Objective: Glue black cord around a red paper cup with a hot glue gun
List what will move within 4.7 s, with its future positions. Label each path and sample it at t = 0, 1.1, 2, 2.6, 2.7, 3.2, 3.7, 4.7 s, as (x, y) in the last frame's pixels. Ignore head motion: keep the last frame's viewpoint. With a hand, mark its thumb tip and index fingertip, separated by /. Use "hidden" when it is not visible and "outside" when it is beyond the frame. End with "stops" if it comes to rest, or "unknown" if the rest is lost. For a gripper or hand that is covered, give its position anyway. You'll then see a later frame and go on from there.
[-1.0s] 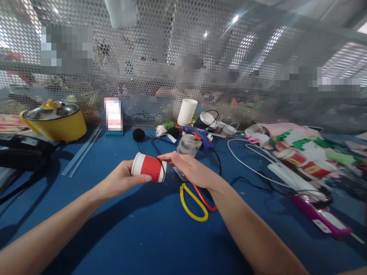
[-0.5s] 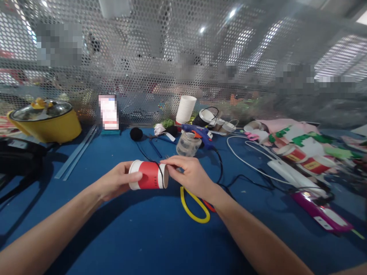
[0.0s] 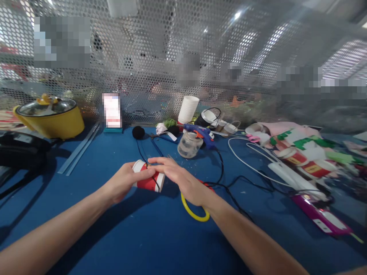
red and white paper cup: (149, 178) (139, 168) (132, 163) (133, 163) (133, 163) (133, 165) stops
blue hot glue gun: (201, 134) (209, 120) (183, 165) (183, 165) (184, 165) (183, 163) (184, 163) (186, 162)
black cord: (148, 166) (138, 159) (138, 159) (138, 160) stops
left hand: (156, 169)/(154, 172) (148, 160)/(146, 162) (141, 152)/(141, 154) (143, 154)/(142, 156) (142, 153)/(141, 155) (142, 154)/(142, 157) (141, 153)/(142, 159) (144, 156)/(145, 158)
right hand: (166, 169)/(147, 169) (203, 137)/(204, 132) (177, 177)/(179, 178) (178, 176)/(178, 174) (178, 177)/(179, 177) (177, 175)/(178, 178) (177, 176)/(179, 181) (179, 174)/(182, 180)

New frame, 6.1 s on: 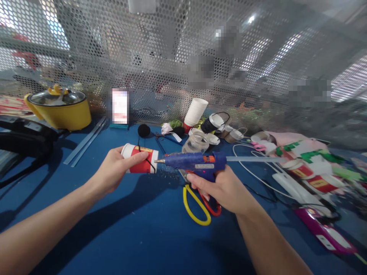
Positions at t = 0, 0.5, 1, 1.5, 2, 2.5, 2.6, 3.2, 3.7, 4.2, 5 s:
blue hot glue gun: (197, 162) (197, 165) (196, 167) (197, 169) (195, 167) (198, 157) (199, 157) (199, 155) (199, 154) (202, 154) (201, 158)
left hand: (151, 152)/(149, 153) (148, 150)/(151, 155) (149, 151)/(151, 155) (149, 152)/(152, 155) (151, 153)/(151, 153) (151, 155)/(147, 154) (151, 156)/(147, 155) stops
right hand: (188, 175)/(197, 187) (187, 177)/(188, 183) (187, 180)/(186, 179) (187, 182)/(186, 182) (187, 181)/(189, 183) (190, 170)/(194, 183) (191, 172)/(194, 185) (191, 167)/(195, 182) (192, 167)/(196, 182) (194, 166)/(196, 180) (193, 171)/(199, 186)

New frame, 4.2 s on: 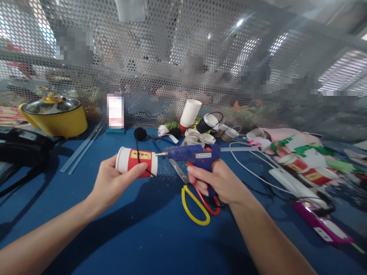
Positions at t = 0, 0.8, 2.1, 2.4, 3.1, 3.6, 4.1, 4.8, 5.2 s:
red and white paper cup: (137, 162) (136, 161) (137, 163) (135, 163) (135, 161) (134, 162) (131, 156) stops
blue hot glue gun: (196, 155) (196, 159) (198, 158) (197, 161) (199, 156) (199, 157) (196, 147) (202, 136) (196, 133)
black cord: (139, 160) (137, 158) (138, 157) (136, 155) (136, 157) (135, 157) (133, 152) stops
left hand: (148, 164)/(145, 159) (146, 162)/(144, 158) (146, 161)/(142, 159) (144, 157)/(141, 158) (146, 162)/(143, 160) (145, 164)/(142, 160) (140, 157)/(138, 153) stops
right hand: (189, 168)/(192, 181) (188, 173)/(195, 186) (189, 172)/(196, 186) (189, 175)/(197, 187) (190, 171)/(189, 183) (189, 169)/(187, 180) (191, 157)/(193, 163) (194, 142)/(198, 151) (194, 133)/(199, 145)

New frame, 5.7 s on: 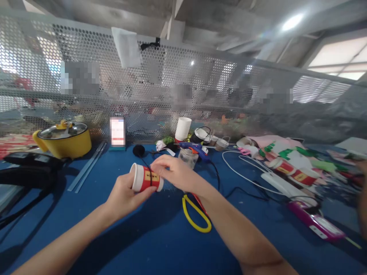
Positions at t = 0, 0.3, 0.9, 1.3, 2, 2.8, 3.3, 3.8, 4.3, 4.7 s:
black cord: (150, 171) (152, 173) (163, 174) (165, 173) (164, 172) (162, 173) (156, 166) stops
left hand: (153, 187)/(151, 186) (155, 189)/(151, 190) (155, 176)/(151, 176) (158, 181)/(152, 181) (157, 180)/(152, 178) (154, 182)/(150, 176) (144, 163)/(147, 168) (148, 168)/(148, 168) (149, 168)/(148, 168) (146, 166)/(151, 166)
right hand: (150, 167)/(150, 172) (149, 174)/(154, 176) (162, 161)/(161, 157) (161, 160)/(161, 158) (161, 160)/(160, 159) (158, 164)/(157, 162) (161, 163)/(160, 167) (159, 171)/(158, 175) (160, 172)/(156, 175) (166, 162)/(161, 164)

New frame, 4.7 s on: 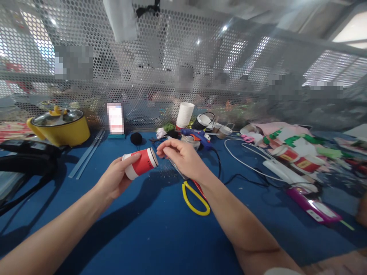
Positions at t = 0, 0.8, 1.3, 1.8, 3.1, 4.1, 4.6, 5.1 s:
red and white paper cup: (140, 163) (146, 164) (149, 167) (153, 172) (142, 161) stops
blue hot glue gun: (199, 137) (199, 137) (199, 137) (199, 137) (198, 149) (195, 157) stops
black cord: (155, 154) (163, 159) (164, 163) (165, 168) (156, 157) stops
left hand: (144, 153)/(148, 153) (152, 167)/(152, 160) (155, 174)/(158, 170) (158, 174)/(160, 172) (148, 160)/(147, 157) (147, 158)/(147, 156) stops
right hand: (164, 148)/(159, 151) (164, 154)/(164, 162) (167, 159)/(168, 170) (187, 140)/(183, 141) (190, 163)/(197, 172) (189, 168)/(199, 178) stops

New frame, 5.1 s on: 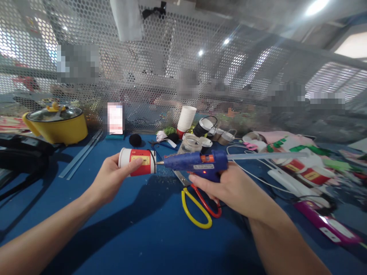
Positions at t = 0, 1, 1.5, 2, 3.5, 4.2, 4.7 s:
red and white paper cup: (138, 162) (142, 164) (142, 163) (143, 164) (140, 162) (145, 168) (150, 174)
blue hot glue gun: (198, 163) (202, 159) (204, 163) (205, 162) (200, 136) (205, 143) (205, 143)
black cord: (154, 158) (158, 161) (158, 161) (159, 162) (156, 161) (161, 164) (168, 168)
left hand: (145, 157)/(143, 158) (149, 172)/(148, 168) (147, 173)/(148, 172) (147, 174)/(150, 172) (148, 167)/(148, 162) (150, 178)/(152, 174) (154, 186)/(157, 182)
right hand: (191, 175)/(203, 186) (194, 172)/(208, 186) (195, 176)/(200, 184) (196, 174)/(195, 177) (196, 137)/(196, 146) (178, 139)/(174, 151) (163, 155)/(164, 158)

